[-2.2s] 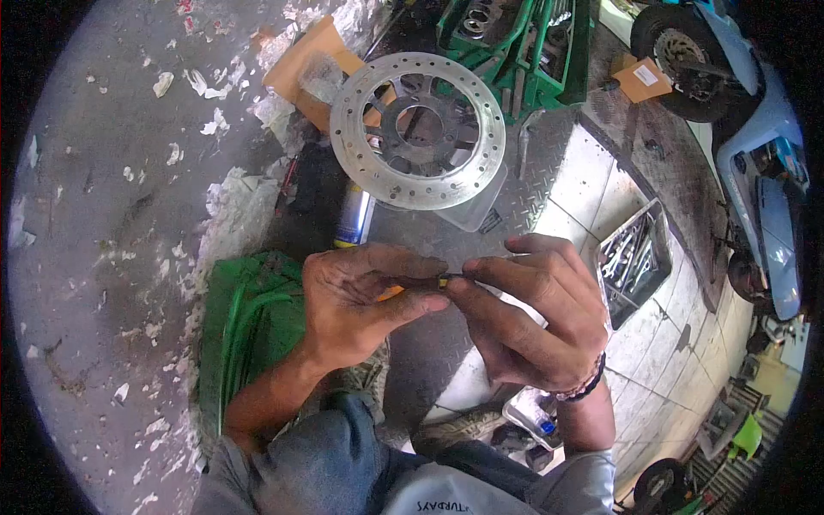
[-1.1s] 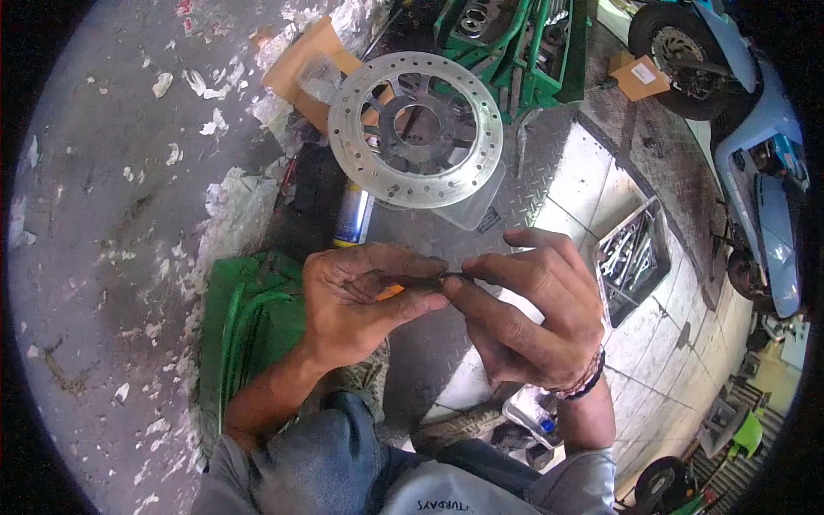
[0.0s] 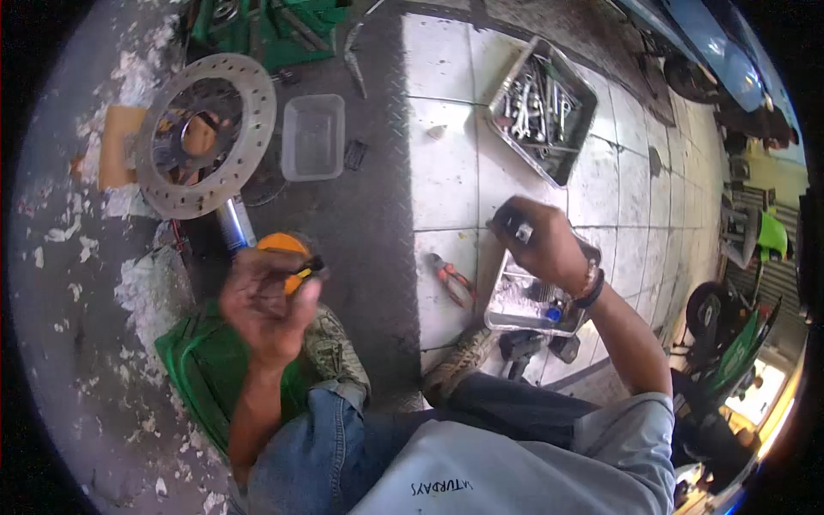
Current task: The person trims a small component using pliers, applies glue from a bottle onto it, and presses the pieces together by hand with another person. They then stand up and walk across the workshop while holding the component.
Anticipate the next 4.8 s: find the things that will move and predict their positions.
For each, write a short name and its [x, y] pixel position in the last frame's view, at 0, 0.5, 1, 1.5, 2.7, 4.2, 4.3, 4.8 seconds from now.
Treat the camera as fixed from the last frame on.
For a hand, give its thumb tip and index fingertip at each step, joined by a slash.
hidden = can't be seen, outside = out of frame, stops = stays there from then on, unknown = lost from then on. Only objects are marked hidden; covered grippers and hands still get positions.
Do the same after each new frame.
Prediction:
small black connector with yellow mark: [310, 268] [395, 244] [389, 244] [398, 247] hidden hidden hidden hidden
tiny yellow insert piece: hidden hidden hidden hidden [482, 256] [493, 259] [493, 261] [495, 268]
orange-handled cutting pliers: [447, 274] [447, 274] [447, 274] [447, 274] [504, 271] [505, 291] [506, 291] [512, 297]
left hand: [312, 283]/[293, 261] [392, 251]/[389, 241] [384, 254]/[380, 242] [438, 291]/[434, 271] [471, 263]/[474, 247] [486, 270]/[489, 257] [483, 271]/[489, 260] [487, 281]/[490, 273]
right hand: [497, 228]/[502, 223] [484, 251]/[483, 241] [473, 241]/[475, 234] [451, 290]/[450, 289] [496, 313]/[485, 270] [505, 323]/[520, 289] [506, 322]/[521, 291] [515, 328]/[525, 299]

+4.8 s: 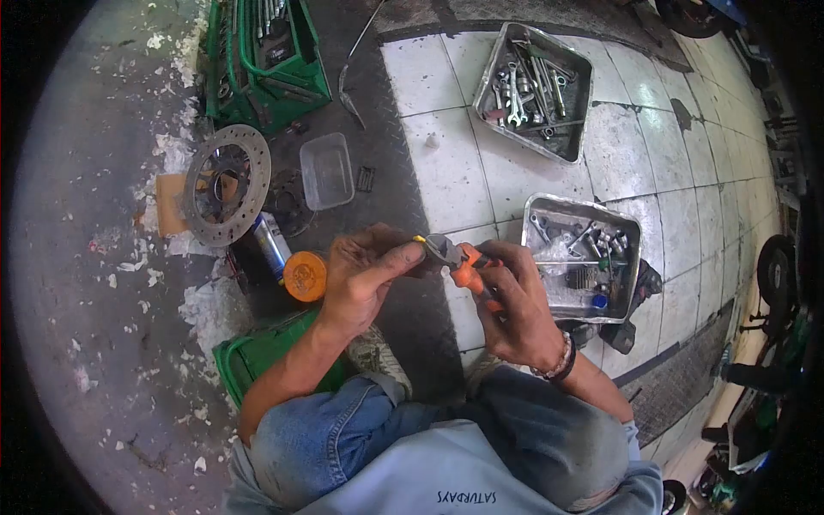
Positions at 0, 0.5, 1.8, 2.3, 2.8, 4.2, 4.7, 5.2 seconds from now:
tiny yellow insert piece: [420, 239] [429, 251] [429, 255] [434, 257] [433, 267] hidden hidden hidden
orange-handled cutting pliers: [465, 269] [471, 272] [470, 277] [474, 280] [471, 294] [468, 318] [493, 268] [469, 197]
left hand: [411, 251]/[419, 245] [418, 266]/[427, 253] [417, 267]/[421, 253] [421, 267]/[424, 255] [419, 276]/[423, 257] [416, 316]/[418, 298] [443, 259]/[439, 254] [450, 272]/[446, 267]
right hand: [489, 305]/[477, 269] [501, 303]/[485, 275] [500, 315]/[487, 281] [504, 316]/[493, 285] [494, 321]/[491, 285] [498, 334]/[473, 297] [504, 286]/[497, 261] [481, 216]/[476, 195]

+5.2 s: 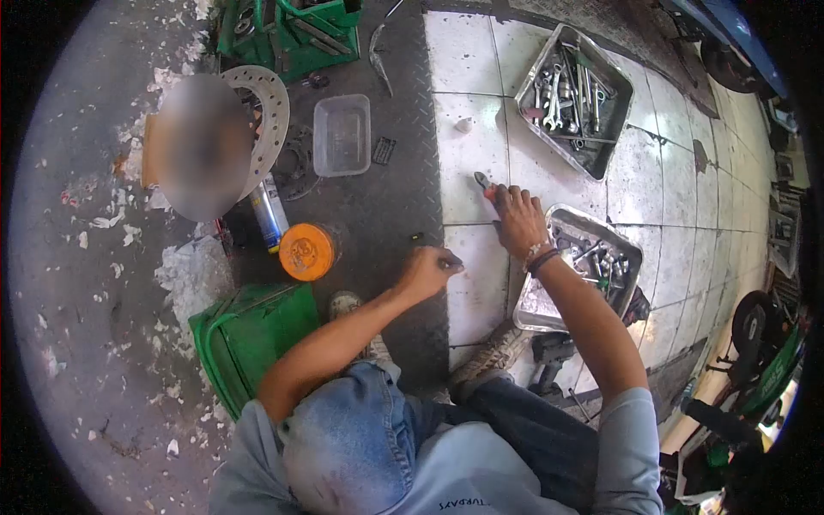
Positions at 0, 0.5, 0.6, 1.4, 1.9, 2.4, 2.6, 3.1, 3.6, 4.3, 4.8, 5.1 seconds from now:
small black connector with yellow mark: [417, 237] [417, 237] [417, 237] [416, 228] [460, 221] [494, 273] [496, 276] [494, 274] [495, 275] [492, 267] stops
small white glue bottle: [463, 125] [463, 125] [463, 125] [470, 126] [580, 235] [592, 293] [600, 286] [592, 288] [591, 289] [585, 287] [589, 292] [591, 292]
left hand: [459, 268]/[456, 261] [398, 239]/[395, 232] [399, 235]/[396, 227] [419, 231]/[414, 221] [461, 239]/[449, 205] [503, 307]/[491, 267] [505, 308]/[494, 271] [498, 297]/[490, 268] [499, 296]/[494, 271] [496, 291]/[492, 261] [496, 290]/[493, 259] [499, 280]/[501, 260]
right hand: [502, 216]/[501, 193] [465, 157]/[481, 135] [465, 154]/[481, 132] [464, 130]/[471, 122] [561, 269]/[564, 204] [590, 321]/[567, 265] [609, 296]/[574, 262] [590, 292]/[569, 266] [578, 293]/[566, 265] [559, 296]/[566, 261] stops

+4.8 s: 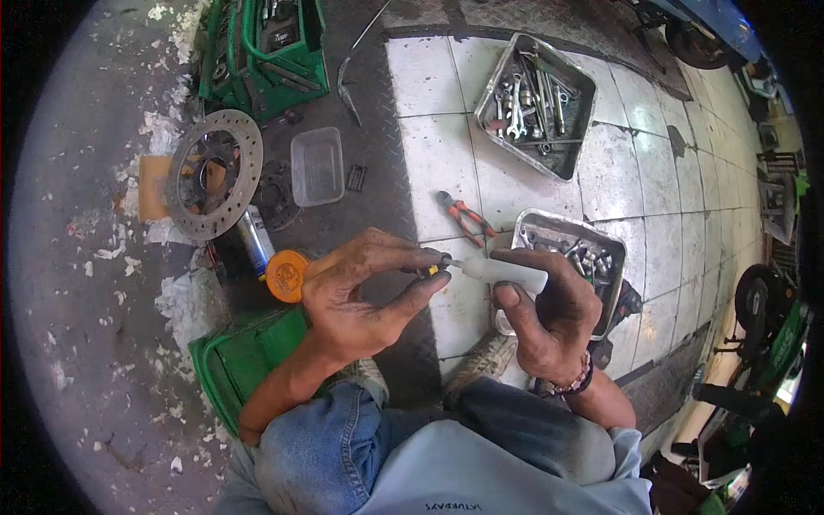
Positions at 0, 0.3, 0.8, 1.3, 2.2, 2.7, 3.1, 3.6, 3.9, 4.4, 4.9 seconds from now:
small black connector with yellow mark: [436, 265] [437, 265] [438, 264] [438, 263] [302, 236] [300, 248] [301, 249] [301, 251] [305, 249] [301, 252] [310, 254]
small white glue bottle: [506, 274] [506, 274] [506, 275] [512, 272] [448, 173] [455, 169] [454, 171] [443, 168] stops
left hand: [436, 287]/[424, 257] [436, 277]/[429, 257] [436, 277]/[428, 256] [436, 283]/[422, 256] [311, 250]/[292, 231] [305, 256]/[291, 242] [307, 259]/[293, 244] [308, 260]/[294, 245] [309, 258]/[296, 242] [303, 263]/[290, 245] [312, 268]/[299, 246]
right hand: [499, 288]/[502, 253] [494, 290]/[502, 253] [498, 290]/[503, 255] [501, 285]/[506, 254] [444, 176]/[449, 168] [448, 175]/[459, 163] [447, 173]/[457, 165] [451, 185]/[460, 170] [393, 263]/[387, 242] [383, 252]/[378, 240] [330, 261]/[316, 246]

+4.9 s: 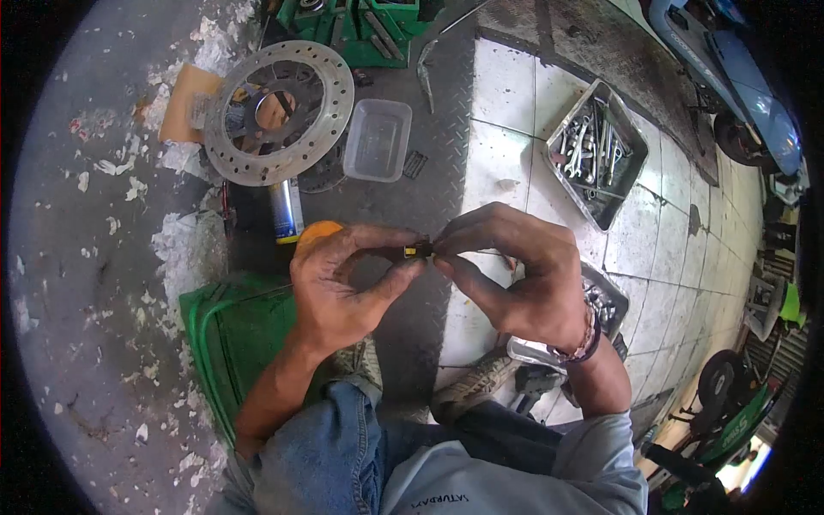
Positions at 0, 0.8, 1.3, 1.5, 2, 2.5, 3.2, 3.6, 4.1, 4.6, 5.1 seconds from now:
small black connector with yellow mark: [417, 250] [428, 265] [436, 273] [436, 271] [369, 243] [330, 210] stops
tiny yellow insert piece: [433, 255] [438, 264] [447, 264] [448, 262] [383, 157] [343, 94] [335, 99] stops
left hand: [412, 265]/[408, 238] [424, 277]/[422, 255] [432, 287]/[427, 263] [433, 285]/[429, 263] [371, 266]/[358, 236] [333, 225]/[320, 198] stops
right hand: [452, 269]/[449, 250] [458, 275]/[453, 259] [464, 284]/[459, 271] [466, 282]/[461, 266] [388, 139]/[392, 130] [355, 103]/[350, 90] [353, 103]/[344, 93] [354, 102]/[348, 91] [349, 105]/[344, 92] [351, 96]/[344, 89] [353, 94]/[344, 86]

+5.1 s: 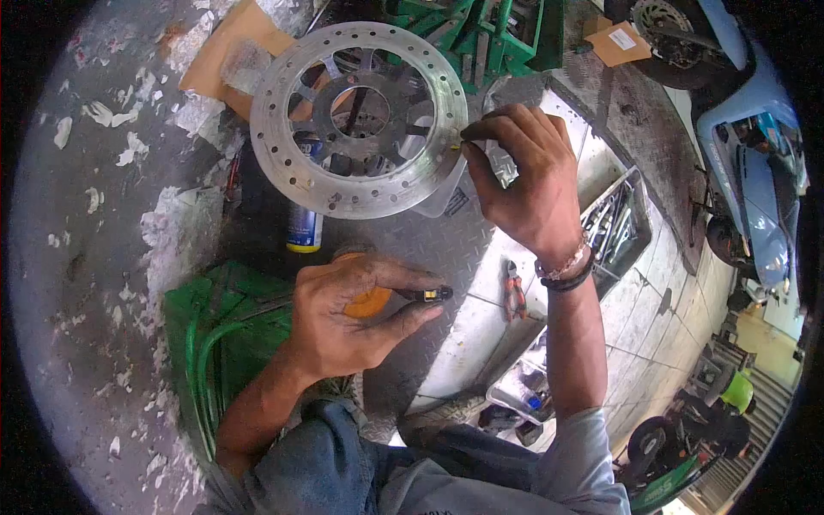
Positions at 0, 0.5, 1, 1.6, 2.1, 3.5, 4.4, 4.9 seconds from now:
small black connector with yellow mark: [438, 295] [435, 293] [435, 293] [434, 291] [437, 276] [484, 291] [482, 293] [486, 300]
tiny yellow insert piece: [456, 147] [455, 148] [456, 143] [466, 148] hidden [503, 291] [496, 287] [488, 294]
left hand: [430, 309]/[426, 281] [430, 308]/[426, 282] [427, 308]/[426, 281] [429, 307]/[428, 280] [428, 292]/[427, 268] [477, 310]/[474, 278] [480, 311]/[470, 282] [467, 316]/[466, 270]
right hand: [480, 150]/[478, 139] [473, 152]/[475, 139] [468, 150]/[474, 138] [479, 160]/[481, 149] [504, 162]/[507, 152] [508, 297]/[517, 283] [505, 293]/[514, 277] [495, 297]/[509, 284]

